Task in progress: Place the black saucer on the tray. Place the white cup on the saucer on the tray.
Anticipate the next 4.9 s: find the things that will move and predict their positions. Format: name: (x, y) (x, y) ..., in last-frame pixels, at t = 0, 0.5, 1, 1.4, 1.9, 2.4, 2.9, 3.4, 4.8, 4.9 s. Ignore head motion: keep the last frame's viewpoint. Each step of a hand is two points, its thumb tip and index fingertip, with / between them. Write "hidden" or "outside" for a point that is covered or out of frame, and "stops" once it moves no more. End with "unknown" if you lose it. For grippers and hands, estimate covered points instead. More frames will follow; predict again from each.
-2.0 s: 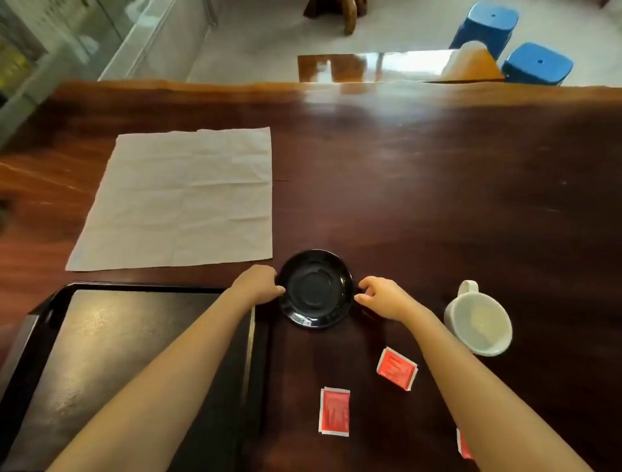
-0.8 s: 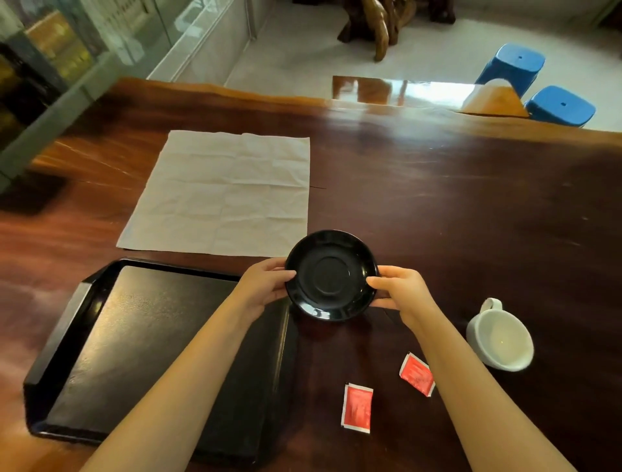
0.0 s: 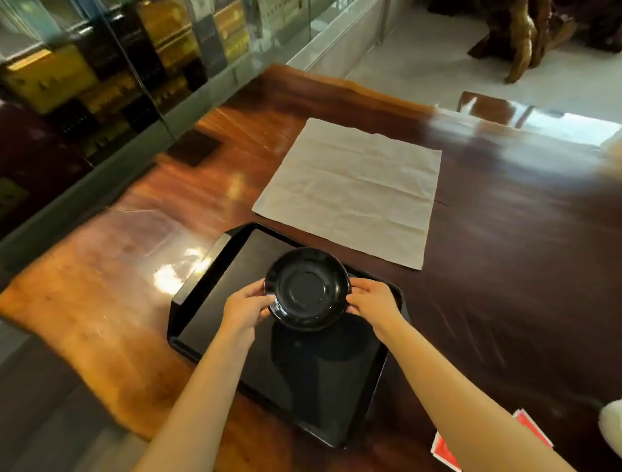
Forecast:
black saucer: (307, 289) (269, 290) (265, 289) (264, 288) (257, 281) stops
white cup: (612, 426) (612, 426) (612, 426) (612, 426) (612, 426) (612, 426) (612, 426) (612, 426) outside outside
left hand: (275, 301)/(269, 280) (239, 304)/(233, 286) (234, 301)/(229, 283) (232, 299)/(231, 279) (269, 292)/(274, 279) (396, 370)/(397, 352) (509, 457)/(498, 423) (569, 458)/(559, 431) outside outside
right hand: (347, 301)/(346, 282) (303, 295)/(297, 277) (298, 294)/(295, 277) (296, 293)/(299, 274) (325, 309)/(331, 291) (436, 388)/(441, 361) outside outside outside outside

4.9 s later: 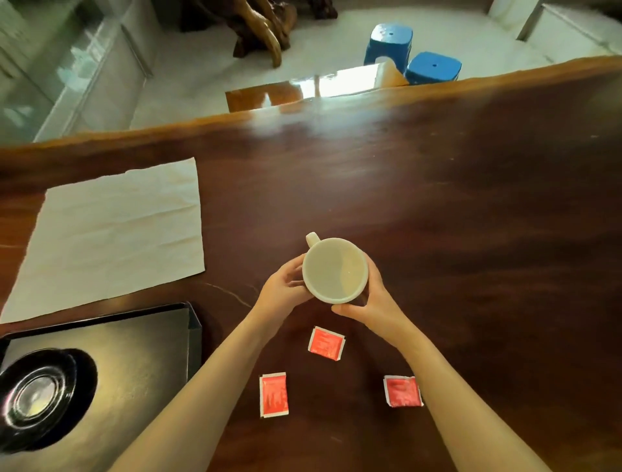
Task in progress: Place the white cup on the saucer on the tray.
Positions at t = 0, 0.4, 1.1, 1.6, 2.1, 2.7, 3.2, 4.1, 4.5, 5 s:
white cup: (335, 271) (250, 286) (64, 363) (14, 401) (16, 392) (15, 396) (13, 399) stops
left hand: (323, 287)/(316, 252) (212, 278)/(208, 262) (0, 388)/(9, 372) outside outside outside outside outside outside (96, 434)/(108, 419)
right hand: (327, 308)/(351, 250) (261, 333)/(257, 265) (76, 402)/(76, 330) (21, 437)/(37, 371) (14, 428)/(33, 367) (16, 429)/(41, 365) (16, 432)/(38, 372) (28, 422)/(53, 362) (61, 413)/(83, 368) (163, 413)/(177, 372)

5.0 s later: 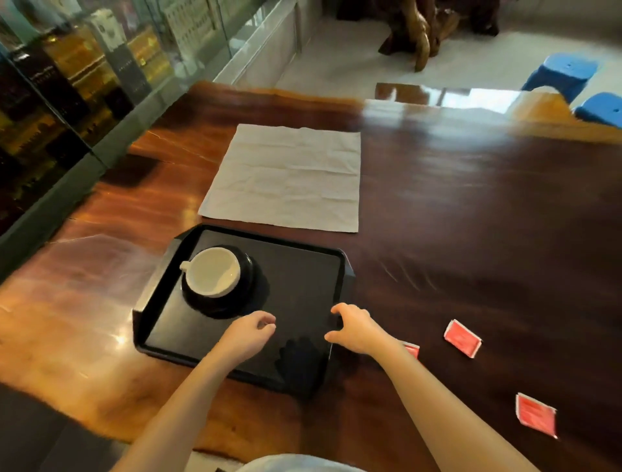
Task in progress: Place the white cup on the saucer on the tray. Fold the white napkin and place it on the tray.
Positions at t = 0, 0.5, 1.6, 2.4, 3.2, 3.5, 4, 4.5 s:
white cloth napkin: (289, 176) (289, 176) (289, 176) (289, 176) (391, 210) (389, 207) (373, 206) (340, 200)
left hand: (274, 323)/(276, 316) (406, 358)/(399, 339) (363, 247)/(359, 240) (318, 229)/(323, 219) (386, 250)/(390, 251) (360, 257)/(387, 249) (352, 211)/(355, 228) (270, 164)/(276, 175)
right hand: (325, 330)/(332, 304) (459, 376)/(459, 357) (402, 271)/(401, 259) (354, 223)/(353, 222) (448, 309)/(449, 299) (391, 271)/(389, 273) (415, 258)/(412, 244) (433, 174)/(441, 181)

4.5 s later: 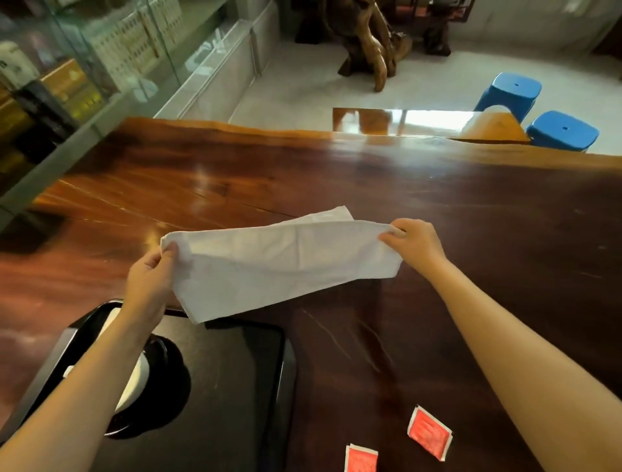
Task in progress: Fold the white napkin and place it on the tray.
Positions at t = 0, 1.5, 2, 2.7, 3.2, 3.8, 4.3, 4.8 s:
white cloth napkin: (282, 263) (285, 266) (285, 261) (283, 259) (286, 258) (284, 237) stops
left hand: (176, 241)/(188, 250) (226, 244)/(213, 229) (240, 259)/(234, 240) (237, 306)/(243, 286) (221, 302)/(221, 291) (196, 224)/(198, 231) (205, 214)/(202, 224) (245, 228)/(242, 214)
right hand: (384, 234)/(392, 245) (334, 230)/(343, 213) (273, 258)/(278, 238) (341, 260)/(354, 240) (340, 290)/(327, 267) (360, 224)/(366, 233) (359, 212)/(363, 220) (255, 233)/(258, 216)

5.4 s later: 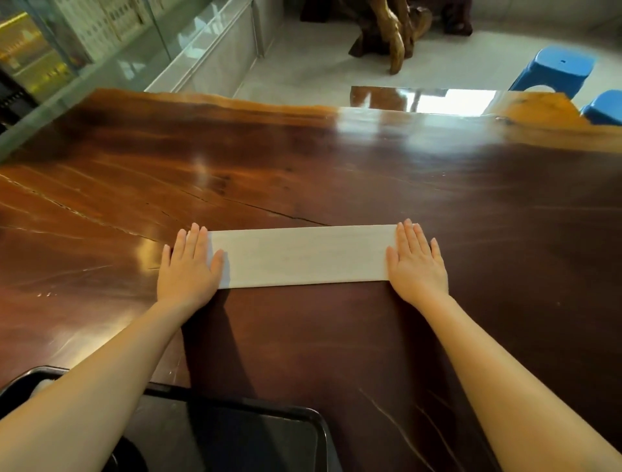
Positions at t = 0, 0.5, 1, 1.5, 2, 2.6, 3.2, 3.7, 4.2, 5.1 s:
white cloth napkin: (304, 255) (341, 324) (336, 324) (297, 318) (298, 318) (299, 317) (491, 288) (407, 290) (374, 309) (357, 306)
left hand: (220, 251)/(200, 227) (242, 304)/(225, 270) (318, 339)/(317, 293) (322, 345)/(320, 302) (333, 335)/(321, 313) (376, 354)/(366, 306) (460, 247)/(497, 217) (371, 286)/(387, 283) (331, 260)/(341, 264) (334, 277)/(299, 241)
right hand: (393, 246)/(403, 222) (443, 331)/(472, 301) (470, 343)/(476, 343) (352, 321)/(356, 326) (395, 330)/(419, 314) (386, 299)/(384, 295) (555, 194)/(565, 132) (456, 210)/(472, 187) (396, 245)/(389, 235) (393, 376)/(378, 329)

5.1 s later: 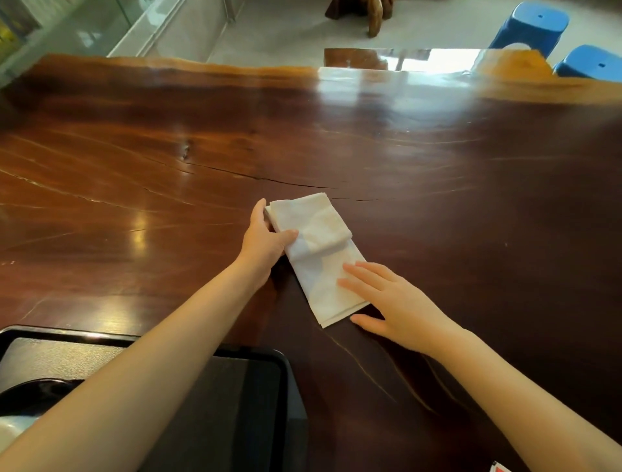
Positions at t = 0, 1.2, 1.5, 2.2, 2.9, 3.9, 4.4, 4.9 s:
white cloth napkin: (319, 257) (323, 250) (317, 247) (317, 243) (336, 266) (355, 280) (306, 344) (177, 468)
left hand: (297, 232)/(262, 201) (297, 229)/(298, 235) (294, 232)/(288, 206) (305, 218)/(301, 209) (317, 231)/(318, 235) (329, 221)/(332, 236) (268, 335)/(270, 316) outside/(141, 469)
right hand: (350, 316)/(338, 276) (340, 222)/(340, 206) (330, 224)/(327, 199) (361, 219)/(359, 228) (365, 228)/(354, 234) (384, 234)/(371, 255) (350, 300)/(337, 307) (210, 440)/(233, 400)

